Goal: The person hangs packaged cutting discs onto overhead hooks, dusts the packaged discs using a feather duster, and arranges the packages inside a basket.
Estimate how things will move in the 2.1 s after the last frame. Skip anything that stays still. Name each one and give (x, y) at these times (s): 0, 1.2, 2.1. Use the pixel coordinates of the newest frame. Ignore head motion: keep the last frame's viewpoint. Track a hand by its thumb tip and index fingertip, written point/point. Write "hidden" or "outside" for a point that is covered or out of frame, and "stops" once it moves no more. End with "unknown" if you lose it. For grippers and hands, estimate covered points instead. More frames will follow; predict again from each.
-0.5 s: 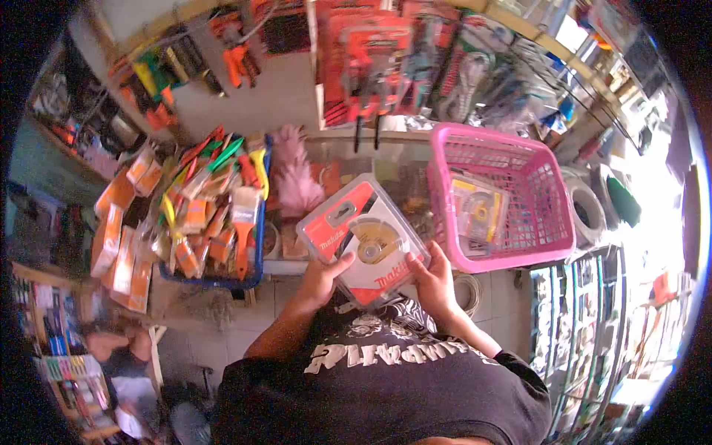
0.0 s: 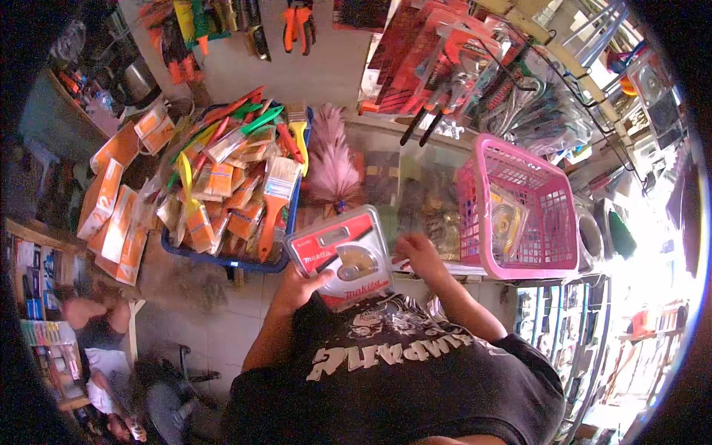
packaged Makita cutting disc: (342, 258) (367, 217) (361, 214)
pink feather duster: (333, 169) (447, 223) (400, 222)
left hand: (333, 272)/(330, 248) (355, 219)/(359, 210) (337, 197)/(364, 197)
right hand: (399, 239)/(396, 243) (436, 282)/(434, 288) (404, 287)/(405, 290)

